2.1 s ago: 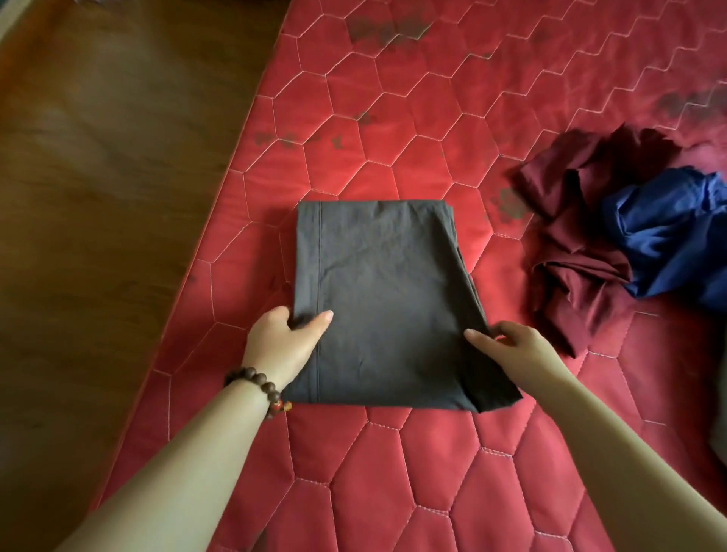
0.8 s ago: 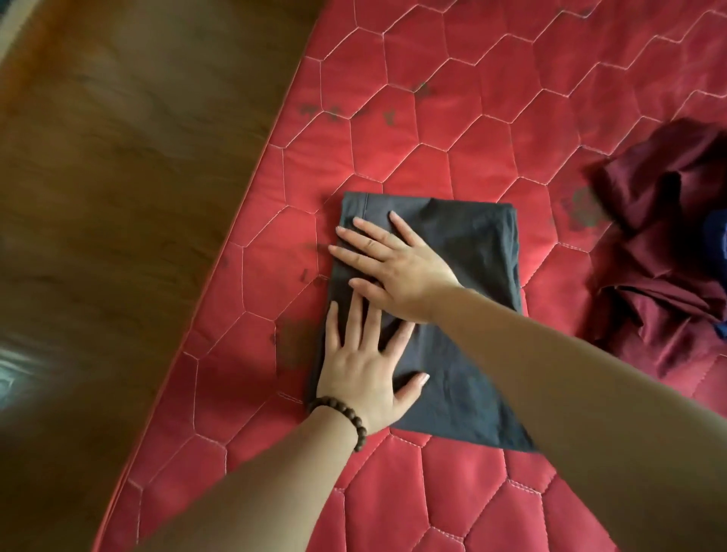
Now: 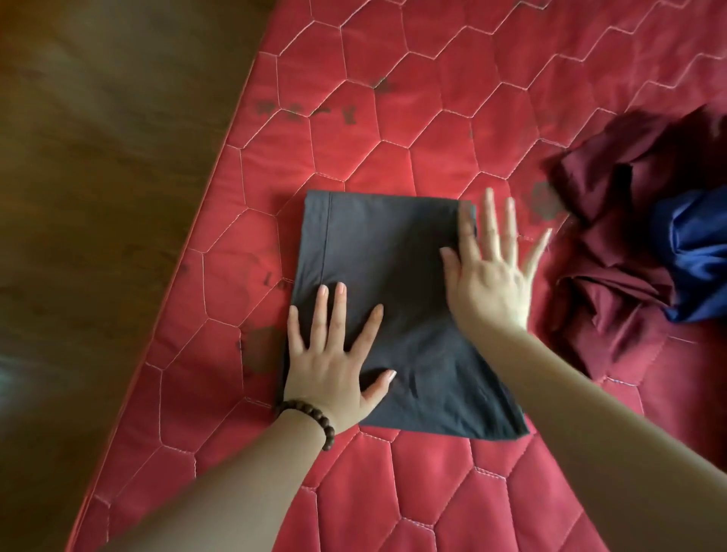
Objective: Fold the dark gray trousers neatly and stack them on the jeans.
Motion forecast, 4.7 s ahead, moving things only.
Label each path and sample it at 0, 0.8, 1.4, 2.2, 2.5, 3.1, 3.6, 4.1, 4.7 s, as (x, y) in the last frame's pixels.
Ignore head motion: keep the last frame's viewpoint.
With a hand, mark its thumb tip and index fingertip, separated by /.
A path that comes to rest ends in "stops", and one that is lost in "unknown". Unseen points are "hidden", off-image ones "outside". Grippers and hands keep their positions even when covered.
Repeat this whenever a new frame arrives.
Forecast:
dark gray trousers: (395, 313) (388, 334) outside hidden hidden hidden outside outside outside
left hand: (385, 366)/(373, 302) (343, 332)/(334, 286) (327, 549)/(324, 453) unknown
right hand: (442, 249)/(461, 210) (434, 341)/(456, 287) outside/(531, 503) unknown

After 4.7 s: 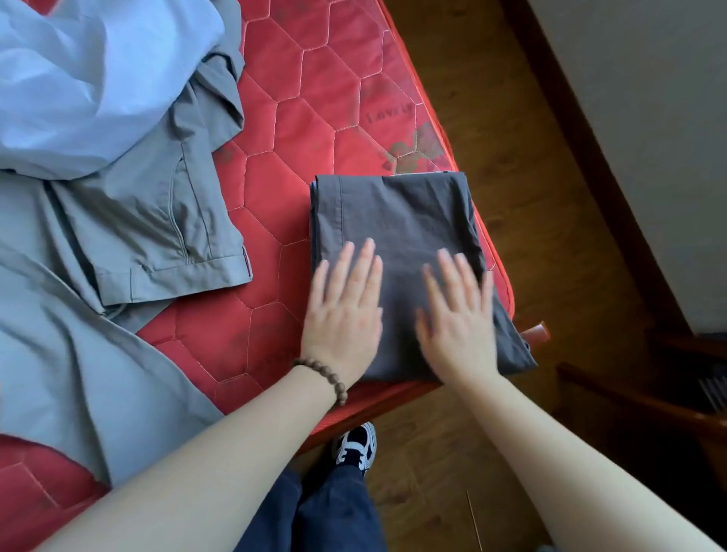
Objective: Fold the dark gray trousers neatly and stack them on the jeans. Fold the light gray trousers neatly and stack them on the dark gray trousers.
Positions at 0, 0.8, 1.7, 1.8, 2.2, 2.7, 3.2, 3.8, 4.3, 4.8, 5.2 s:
light gray trousers: (102, 250) (102, 250) (102, 250) (102, 250) (102, 250) (102, 250) (102, 250) (57, 292) outside hidden hidden
left hand: (378, 307)/(373, 256) (372, 237)/(359, 190) (377, 325)/(362, 273) (376, 324)/(362, 270) (245, 332)/(214, 272) (28, 394)/outside (147, 309)/(113, 251) outside unknown
right hand: (422, 309)/(429, 269) (381, 225)/(380, 190) (420, 318)/(436, 281) (420, 318)/(435, 281) (371, 335)/(379, 291) (178, 372)/(185, 316) (226, 308)/(193, 241) (86, 200)/(96, 213) unknown

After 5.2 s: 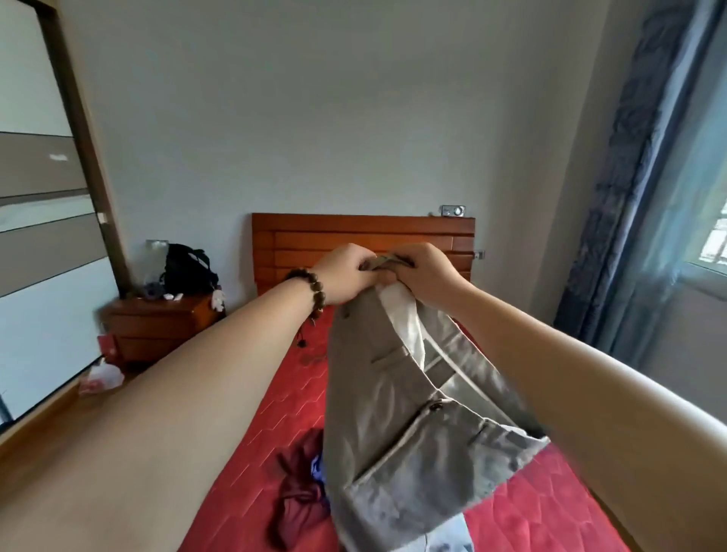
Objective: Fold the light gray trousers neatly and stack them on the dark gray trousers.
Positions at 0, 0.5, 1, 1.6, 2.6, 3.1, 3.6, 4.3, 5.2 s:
light gray trousers: (403, 438) (190, 429) (104, 420) (84, 438) (157, 418) (115, 413) (85, 399) outside hidden
left hand: (396, 272)/(374, 284) (131, 174)/(99, 208) outside outside outside (43, 83)/(109, 159) outside outside unknown
right hand: (387, 268)/(390, 274) (303, 375)/(303, 378) (249, 311)/(201, 288) (258, 271)/(259, 278) (318, 192)/(316, 218) (88, 101)/(71, 149) (100, 132)/(202, 144) outside unknown

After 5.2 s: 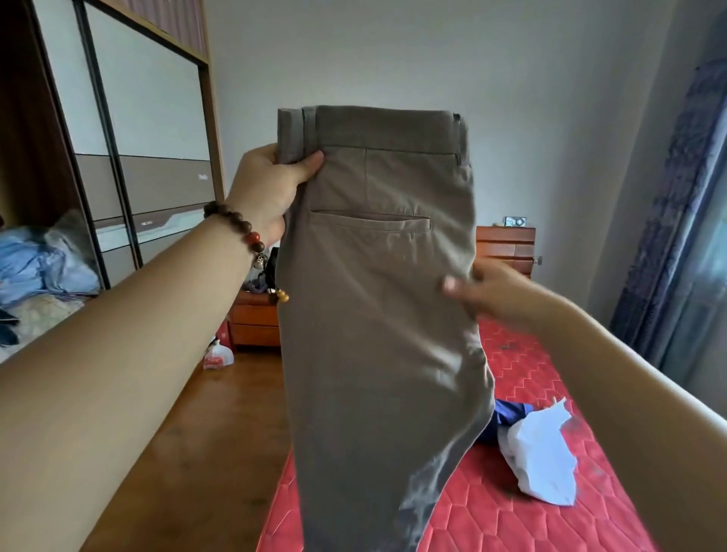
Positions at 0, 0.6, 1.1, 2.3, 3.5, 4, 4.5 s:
light gray trousers: (381, 341) (343, 366) (368, 422) (372, 436) (376, 495) stops
left hand: (322, 155)/(321, 145) (282, 182)/(259, 217) (334, 293)/(324, 297) (351, 349)/(345, 353) (363, 460)/(359, 447) (357, 525)/(355, 513) outside
right hand: (434, 289)/(431, 286) (385, 220)/(387, 227) (400, 309)/(404, 313) (386, 357)/(391, 361) (369, 457)/(373, 441) (363, 518)/(369, 499) outside

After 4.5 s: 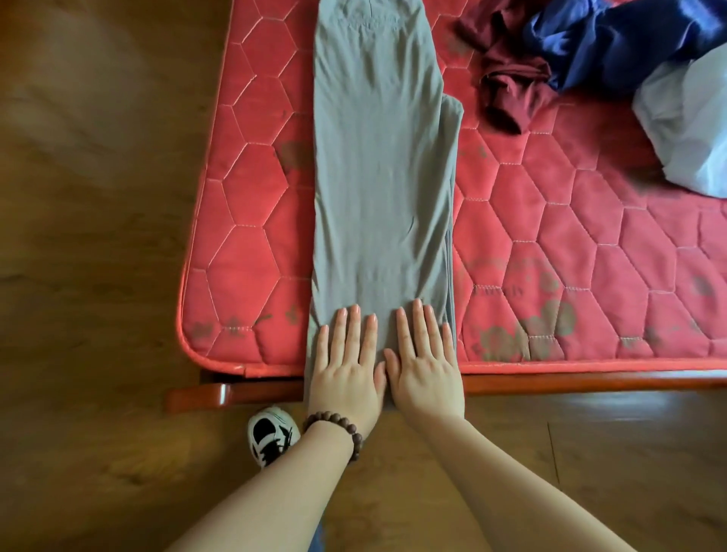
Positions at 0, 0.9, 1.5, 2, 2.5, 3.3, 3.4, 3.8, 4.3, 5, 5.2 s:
light gray trousers: (384, 182) (384, 182) (384, 182) (384, 182) (396, 138) (393, 100) (391, 100) (386, 80) (388, 102) (377, 88) (375, 104)
left hand: (378, 359)/(367, 319) (375, 229)/(367, 189) (362, 105)/(351, 74) (361, 114)/(345, 86) (364, 116)/(347, 86) (364, 120)/(347, 84) (364, 120)/(346, 84) (363, 117)/(346, 83) (345, 60)/(337, 45) (337, 8)/(340, 4) (371, 45)/(366, 20)
right hand: (393, 346)/(406, 308) (397, 223)/(411, 191) (399, 97)/(402, 68) (350, 61)/(329, 40) outside outside outside outside (408, 24)/(435, 32) (395, 10)/outside (377, 46)/(375, 21)

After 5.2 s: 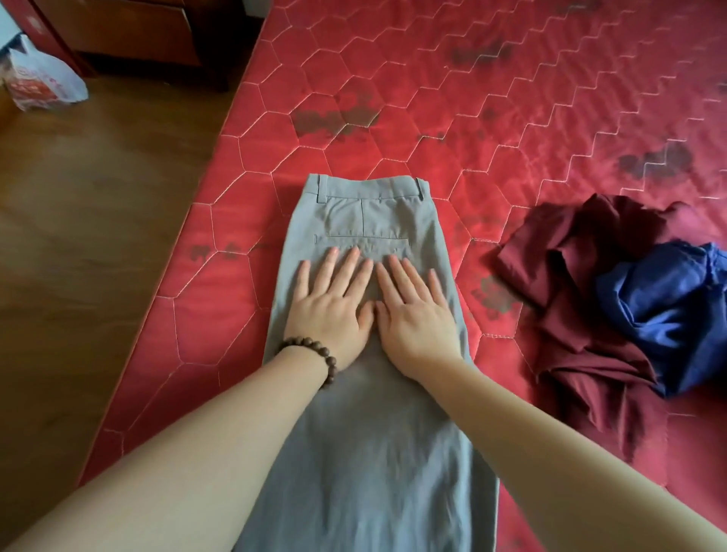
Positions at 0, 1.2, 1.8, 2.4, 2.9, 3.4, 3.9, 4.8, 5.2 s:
light gray trousers: (369, 393) (372, 408) (371, 431) (371, 431) (371, 431) (370, 440) (372, 443) (371, 448) (368, 468)
left hand: (368, 300)/(365, 258) (385, 358)/(371, 309) (386, 356)/(370, 307) outside outside outside outside outside outside
right hand: (377, 301)/(378, 262) (520, 410)/(489, 372) (435, 410)/(461, 363) outside outside outside outside outside outside

